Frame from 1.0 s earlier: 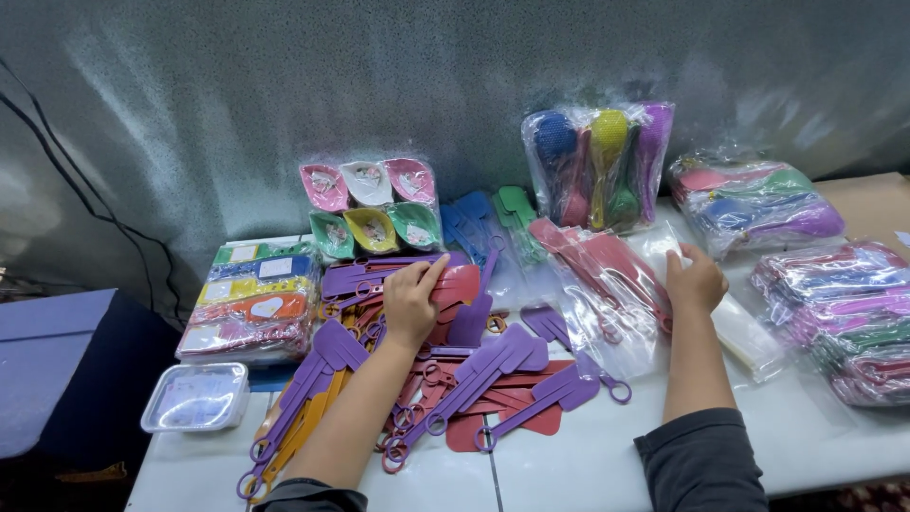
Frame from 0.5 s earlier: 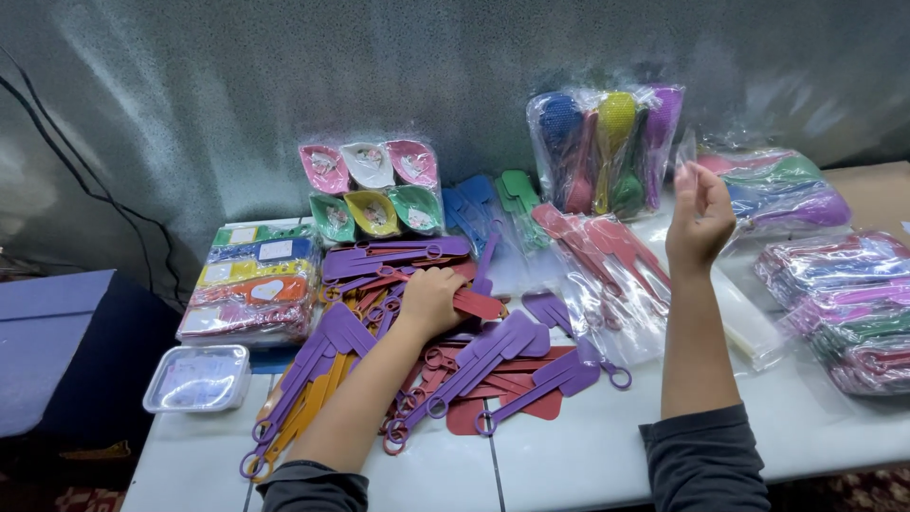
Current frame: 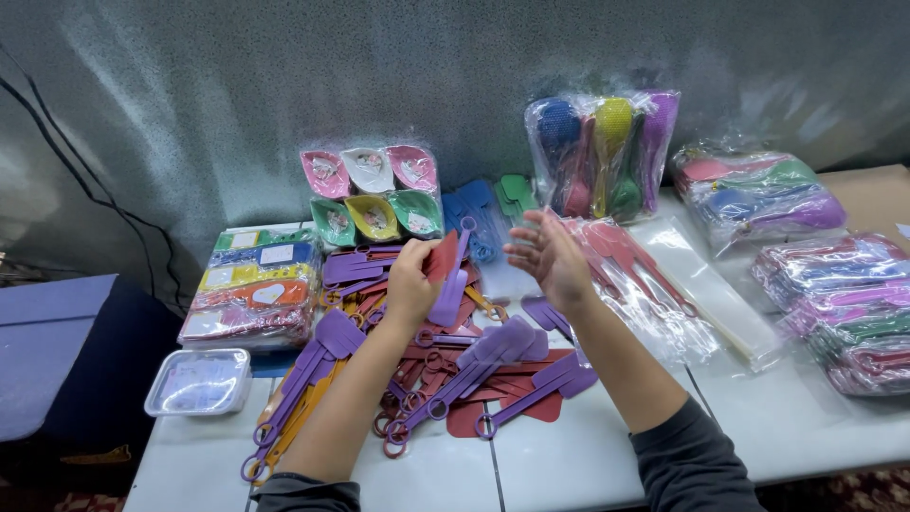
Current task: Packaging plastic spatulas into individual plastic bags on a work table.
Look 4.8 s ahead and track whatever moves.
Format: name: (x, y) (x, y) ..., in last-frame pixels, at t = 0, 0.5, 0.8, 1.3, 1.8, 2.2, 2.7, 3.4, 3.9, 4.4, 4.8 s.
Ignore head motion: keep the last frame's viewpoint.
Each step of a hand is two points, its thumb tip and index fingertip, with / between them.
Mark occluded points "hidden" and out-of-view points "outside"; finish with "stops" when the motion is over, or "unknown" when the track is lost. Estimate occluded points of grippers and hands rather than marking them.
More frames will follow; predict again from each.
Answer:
red plastic spatula: (434, 277) (426, 270) (419, 270) (413, 277) (443, 284) (463, 301) (456, 306) (453, 299) (462, 303) (495, 321) (466, 297)
clear plastic bag: (552, 277) (509, 336) (505, 280) (499, 310) (523, 280) (573, 258) (563, 249) (540, 249) (525, 253) (499, 276) (452, 264)
left hand: (446, 258)/(450, 244) (466, 254)/(463, 253) (462, 249)/(455, 248) (437, 241)/(440, 243) (459, 255)/(473, 254) (429, 248)/(499, 261) (448, 250)/(496, 263) (473, 262)/(479, 272) (481, 272)/(489, 267) (471, 261)/(482, 254) (419, 239)/(416, 221)
right hand: (548, 221)/(528, 215) (510, 249)/(464, 277) (534, 233)/(498, 238) (463, 326)/(446, 326) (479, 278)/(493, 230) (523, 240)/(523, 230) (513, 245)/(510, 240) (495, 259)/(497, 256) (494, 268)/(495, 264) (485, 269)/(488, 273) (456, 302)/(451, 306)

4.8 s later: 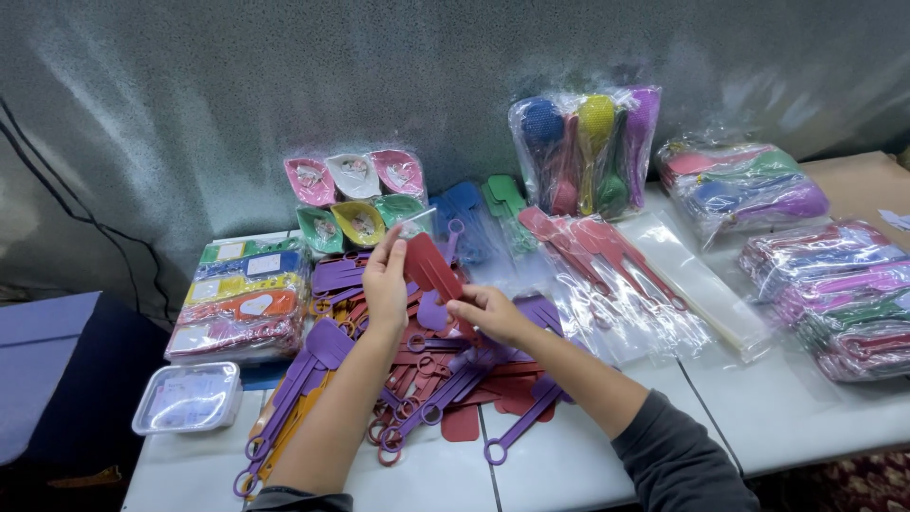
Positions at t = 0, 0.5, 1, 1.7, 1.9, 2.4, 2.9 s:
red plastic spatula: (454, 299) (457, 295) (448, 300) (442, 287) (435, 279) (452, 264) (409, 244)
clear plastic bag: (438, 266) (449, 272) (440, 279) (437, 262) (428, 258) (450, 247) (409, 238)
left hand: (404, 242)/(402, 225) (433, 268)/(422, 250) (417, 253)/(416, 240) (418, 250)/(408, 228) (409, 247)/(399, 225) (443, 266)/(441, 249) (403, 242)/(398, 227)

